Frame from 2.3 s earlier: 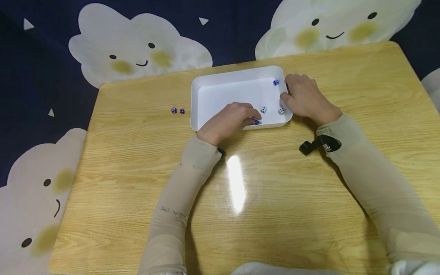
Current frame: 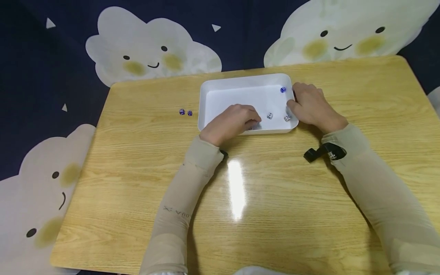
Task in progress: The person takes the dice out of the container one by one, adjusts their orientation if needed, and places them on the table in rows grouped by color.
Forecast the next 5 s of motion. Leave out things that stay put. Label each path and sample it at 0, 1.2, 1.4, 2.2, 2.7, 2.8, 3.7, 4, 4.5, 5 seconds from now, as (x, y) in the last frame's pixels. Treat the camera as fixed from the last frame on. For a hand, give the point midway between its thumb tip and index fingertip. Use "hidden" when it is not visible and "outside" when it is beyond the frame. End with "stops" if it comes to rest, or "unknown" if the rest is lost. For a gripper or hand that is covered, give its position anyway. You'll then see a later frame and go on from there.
left hand: (261, 125) (236, 108) (231, 105) (209, 97) (195, 93) (193, 93) (179, 102) (178, 107) (178, 110) (188, 95)

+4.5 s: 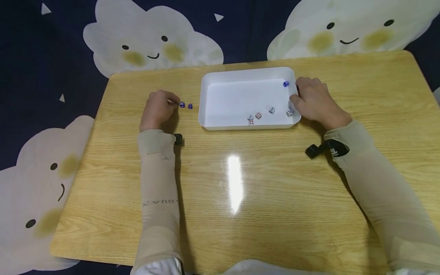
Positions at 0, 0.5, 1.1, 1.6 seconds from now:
left hand: (178, 103) (189, 88) (219, 84) (251, 89)

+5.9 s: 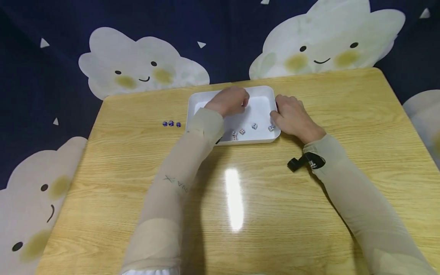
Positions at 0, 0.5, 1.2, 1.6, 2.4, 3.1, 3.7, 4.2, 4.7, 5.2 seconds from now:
blue die: hidden (230, 107) (219, 108) (212, 113) (200, 116) (177, 110) (161, 110) (157, 114) (157, 119) (158, 122)
left hand: (245, 108) (234, 108) (225, 108) (217, 114) (206, 115) (184, 109) (167, 107) (161, 111) (160, 118) (163, 122)

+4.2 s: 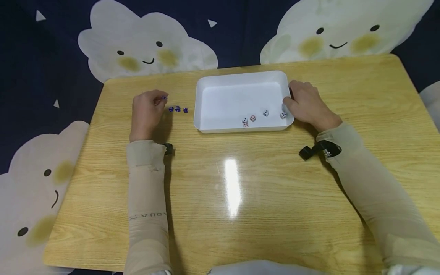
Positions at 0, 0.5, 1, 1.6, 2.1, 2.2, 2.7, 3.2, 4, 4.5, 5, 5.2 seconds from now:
blue die: (165, 99) (164, 105) (165, 109) stops
left hand: (168, 97) (166, 104) (169, 108) (169, 108) (166, 102) (168, 100) (185, 94) (205, 99) (242, 112) (250, 118) (252, 121) (251, 122)

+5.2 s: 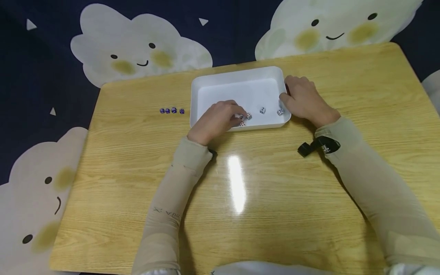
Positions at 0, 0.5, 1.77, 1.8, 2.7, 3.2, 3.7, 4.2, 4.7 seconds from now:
white die: (242, 118) (243, 117) (228, 113) (228, 113) hidden hidden hidden hidden hidden
left hand: (247, 120) (247, 120) (235, 116) (234, 116) (205, 104) (191, 103) (185, 107) (184, 113) (185, 115)

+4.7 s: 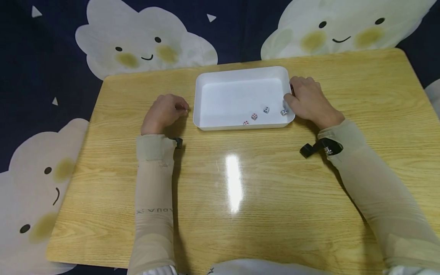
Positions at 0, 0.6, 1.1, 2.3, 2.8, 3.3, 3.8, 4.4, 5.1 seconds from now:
white die: (245, 123) (245, 123) (245, 123) (245, 123) hidden hidden hidden (239, 116) (233, 110)
left hand: (189, 111) (188, 106) (202, 100) (246, 116) (252, 121) (251, 123) (250, 122) (246, 120) (240, 116)

